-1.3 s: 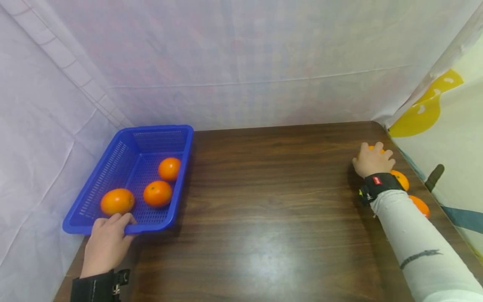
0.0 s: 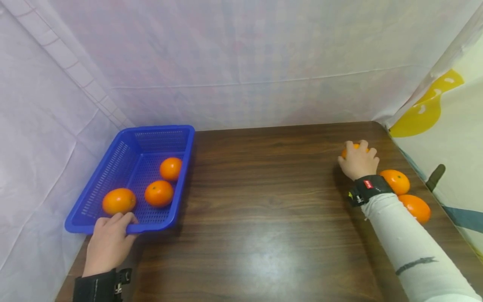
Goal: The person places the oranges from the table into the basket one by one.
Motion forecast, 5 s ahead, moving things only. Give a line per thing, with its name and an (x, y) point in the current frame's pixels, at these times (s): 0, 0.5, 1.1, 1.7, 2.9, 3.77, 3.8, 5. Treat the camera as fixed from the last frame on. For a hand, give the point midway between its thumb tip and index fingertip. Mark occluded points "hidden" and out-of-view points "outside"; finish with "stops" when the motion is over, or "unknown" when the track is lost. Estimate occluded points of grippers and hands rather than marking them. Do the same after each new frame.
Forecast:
orange: (354, 154) (345, 154) (336, 155) (322, 157) (305, 159) (288, 162) (288, 162) (273, 165)
right hand: (340, 152) (331, 151) (321, 153) (309, 155) (292, 158) (275, 162) (275, 162) (261, 165)

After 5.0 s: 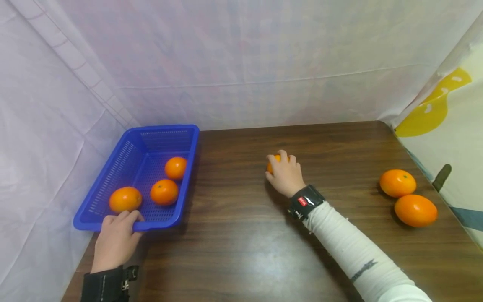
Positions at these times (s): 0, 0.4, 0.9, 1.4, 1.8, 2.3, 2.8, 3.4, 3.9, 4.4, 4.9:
orange: (277, 164) (270, 167) (261, 170) (253, 171) (246, 172) (235, 174) (223, 173) (210, 174) (196, 175) (186, 175) (169, 179)
right hand: (265, 165) (258, 167) (249, 171) (240, 172) (233, 173) (222, 174) (211, 174) (196, 176) (183, 177) (172, 178) (155, 182)

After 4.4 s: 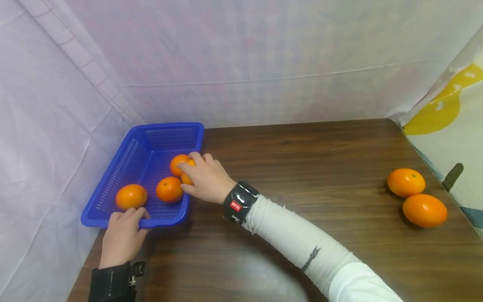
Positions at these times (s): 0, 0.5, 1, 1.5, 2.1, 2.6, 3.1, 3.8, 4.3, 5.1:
orange: (191, 173) (174, 177) (163, 188) (166, 194) (167, 199) (169, 204) stops
right hand: (178, 176) (160, 180) (150, 193) (152, 201) (154, 205) (154, 208) (155, 210) (152, 202) (159, 194) (175, 196)

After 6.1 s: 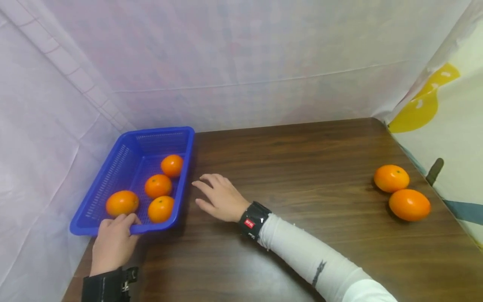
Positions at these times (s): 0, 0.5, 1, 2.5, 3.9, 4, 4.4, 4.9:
right hand: (193, 191) (211, 187) (229, 182) (269, 173) (321, 169) (324, 169) (335, 166) (350, 163)

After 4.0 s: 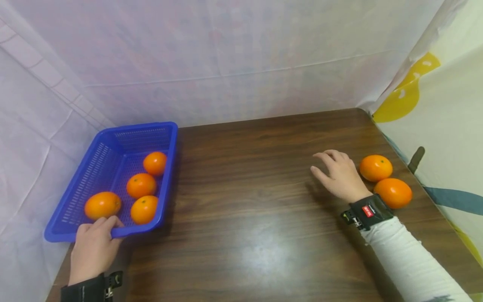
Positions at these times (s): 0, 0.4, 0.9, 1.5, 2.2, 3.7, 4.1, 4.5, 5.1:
orange: (376, 169) (376, 169) (376, 169) (376, 169) (376, 169) (374, 164) (373, 164) (368, 163) (352, 164)
right hand: (311, 162) (322, 158) (336, 155) (348, 154) (355, 154) (357, 160) (356, 159) (352, 160) (335, 161)

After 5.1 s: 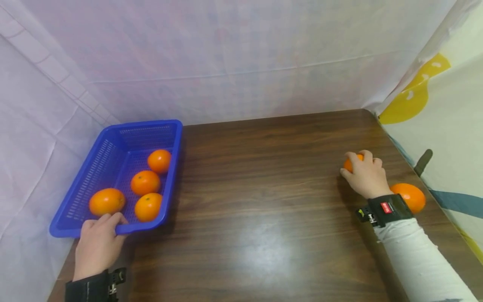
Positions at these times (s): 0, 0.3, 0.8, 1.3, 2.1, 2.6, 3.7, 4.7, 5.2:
orange: (358, 165) (347, 164) (332, 162) (315, 162) (290, 162) (275, 162) (235, 163) (207, 165) (190, 163)
right hand: (340, 162) (331, 161) (317, 160) (301, 160) (276, 161) (261, 162) (222, 166) (194, 167) (177, 167)

